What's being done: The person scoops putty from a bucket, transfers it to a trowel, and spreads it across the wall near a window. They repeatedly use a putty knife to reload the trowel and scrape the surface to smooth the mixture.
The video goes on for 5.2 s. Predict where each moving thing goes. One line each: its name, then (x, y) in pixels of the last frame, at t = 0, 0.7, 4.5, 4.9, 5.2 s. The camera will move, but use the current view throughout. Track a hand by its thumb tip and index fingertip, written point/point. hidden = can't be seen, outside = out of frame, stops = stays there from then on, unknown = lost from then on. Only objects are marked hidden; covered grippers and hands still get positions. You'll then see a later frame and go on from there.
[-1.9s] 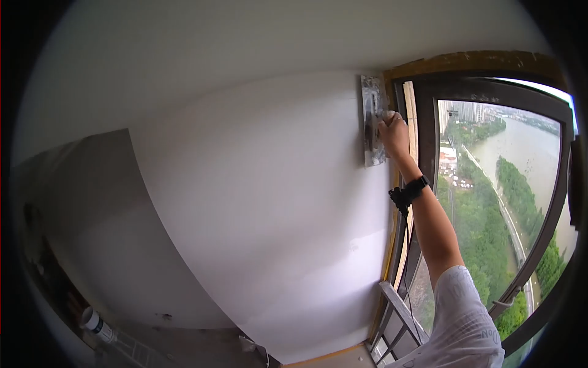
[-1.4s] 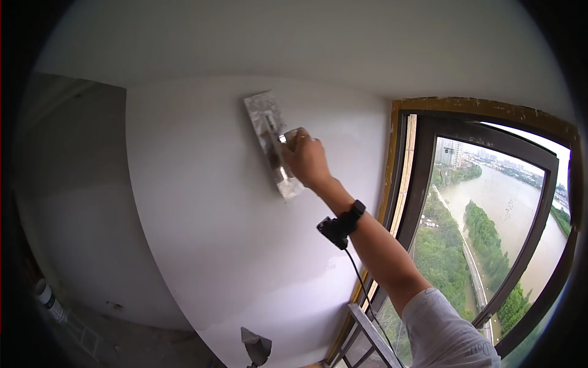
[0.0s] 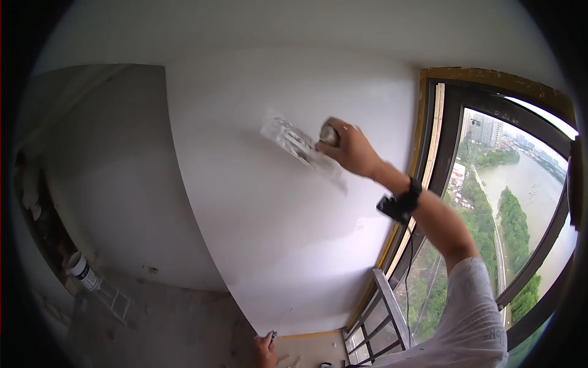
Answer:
rectangular steel trowel with wooden handle: (303, 150) (328, 81) (290, 352) (304, 351) outside
wide-blade putty knife: (273, 337) (280, 333) hidden hidden outside
left hand: (274, 341)/(272, 334) (273, 349)/(271, 342) outside outside outside
right hand: (321, 145)/(324, 138) (340, 92)/(346, 78) (289, 352)/(290, 346) (299, 350)/(295, 347) outside

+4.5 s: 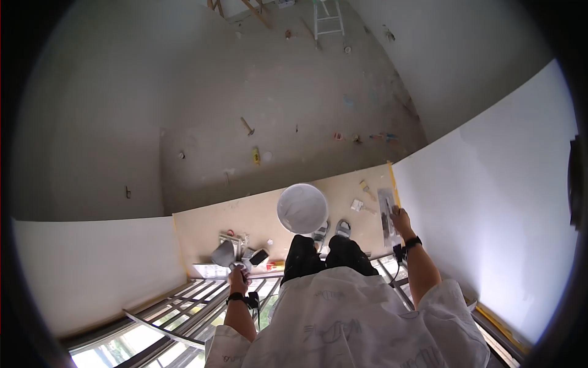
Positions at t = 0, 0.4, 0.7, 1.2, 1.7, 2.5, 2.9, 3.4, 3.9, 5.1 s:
rectangular steel trowel with wooden handle: (389, 216) (386, 224) (350, 208) (310, 213) (295, 225) (283, 191) (307, 180) (372, 198) (291, 196) (460, 323)
wide-blade putty knife: (225, 255) (229, 248) (243, 225) (236, 237) (236, 226) (261, 197) (248, 188) (252, 164) (240, 154) (303, 202)
left hand: (242, 265)/(243, 268) (241, 254)/(249, 258) (254, 239)/(256, 247) (243, 248)/(242, 252) (243, 240)/(241, 246) (248, 199)/(248, 205) (226, 192)/(223, 200) (222, 171)/(222, 181) (208, 170)/(213, 180) (298, 205)/(310, 203)
right hand: (390, 215)/(396, 215) (387, 218)/(390, 213) (352, 215)/(350, 211) (312, 216)/(313, 214) (298, 224)/(299, 225) (311, 193)/(301, 180) (342, 189)/(335, 176) (375, 192)/(378, 170) (302, 197)/(306, 187) (454, 330)/(468, 313)

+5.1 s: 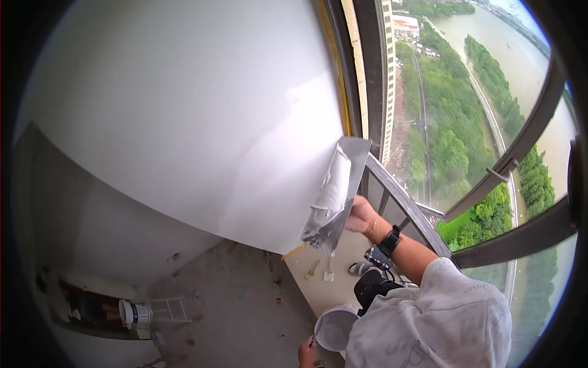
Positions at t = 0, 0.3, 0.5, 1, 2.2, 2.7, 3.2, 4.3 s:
rectangular steel trowel with wooden handle: (337, 193) (330, 114) (314, 120) (190, 223) (204, 230) hidden hidden (310, 82)
wide-blade putty knife: (312, 341) (298, 327) (303, 338) (322, 344) (333, 362) hidden hidden hidden
left hand: (315, 344)/(312, 336) (301, 338)/(300, 339) (306, 349)/(303, 348) (329, 356)/(330, 355) outside unknown
right hand: (346, 197)/(326, 190) (331, 122)/(333, 123) (316, 130)/(317, 131) (198, 232)/(198, 225) (213, 239)/(211, 230) unknown

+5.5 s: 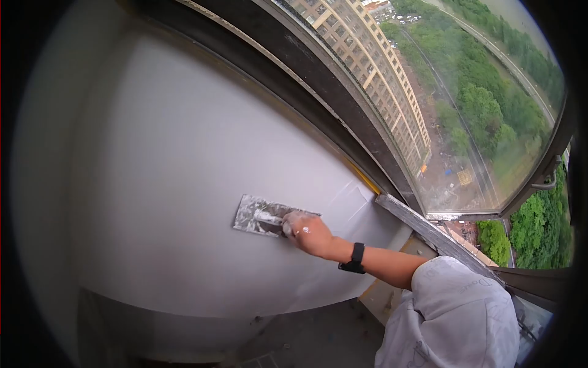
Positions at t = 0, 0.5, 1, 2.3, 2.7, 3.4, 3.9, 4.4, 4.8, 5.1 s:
rectangular steel trowel with wooden handle: (270, 218) (342, 187) (333, 195) (288, 336) (313, 366) (356, 360) outside outside outside outside
wide-blade putty knife: hidden (350, 358) hidden outside outside outside outside hidden hidden hidden
left hand: (344, 362)/(344, 359) outside/(354, 367) outside outside outside outside outside outside unknown
right hand: (289, 227)/(289, 222) (348, 196)/(353, 192) (338, 205)/(343, 204) (294, 333)/(294, 331) (309, 356)/(311, 351) (340, 361)/(337, 362) outside outside outside outside

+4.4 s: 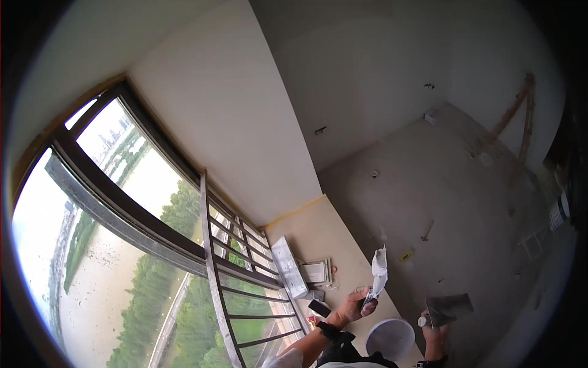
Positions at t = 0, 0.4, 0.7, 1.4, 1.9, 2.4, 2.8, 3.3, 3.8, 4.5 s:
rectangular steel trowel with wooden handle: (448, 310) (439, 268) (461, 342) (476, 344) hidden hidden hidden hidden hidden hidden
wide-blade putty knife: (379, 274) (333, 252) (378, 238) (499, 329) (496, 366) hidden hidden hidden outside outside
left hand: (366, 287)/(373, 297) (318, 258)/(321, 271) (364, 242)/(363, 256) (483, 334)/(487, 328) (496, 349)/(502, 355) outside unknown
right hand: (447, 305)/(442, 302) (436, 264)/(430, 259) (463, 342)/(467, 332) (481, 341)/(481, 333) unknown

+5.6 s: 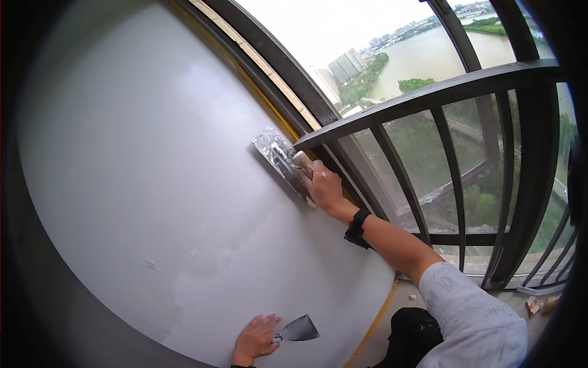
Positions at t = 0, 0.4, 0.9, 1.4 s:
rectangular steel trowel with wooden handle: (286, 167) (286, 158) (265, 169) (259, 197)
right hand: (302, 174)/(313, 171) (304, 167)/(313, 166) (280, 177)/(292, 173) (278, 179)/(273, 186)

